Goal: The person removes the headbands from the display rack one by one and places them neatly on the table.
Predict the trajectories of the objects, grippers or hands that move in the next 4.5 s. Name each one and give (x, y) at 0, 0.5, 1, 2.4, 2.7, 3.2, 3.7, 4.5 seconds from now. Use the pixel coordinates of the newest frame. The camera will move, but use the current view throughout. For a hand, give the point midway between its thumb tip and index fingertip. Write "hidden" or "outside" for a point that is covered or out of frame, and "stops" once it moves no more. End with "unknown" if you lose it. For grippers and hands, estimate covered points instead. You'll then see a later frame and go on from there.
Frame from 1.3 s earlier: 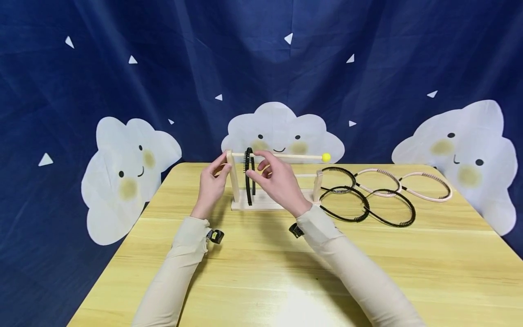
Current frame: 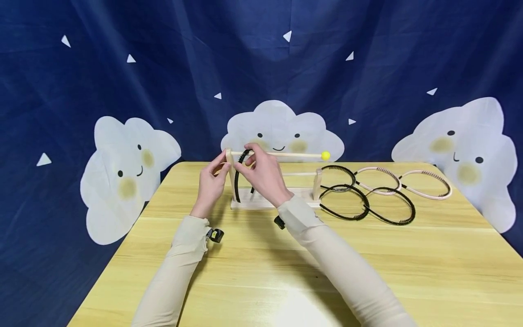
black toothed headband: (242, 169) (243, 164) (256, 162) (285, 161) (292, 161) (304, 162) (319, 162) (363, 161)
right hand: (237, 156) (235, 153) (251, 155) (295, 154) (304, 154) (320, 156) (336, 158) (387, 158)

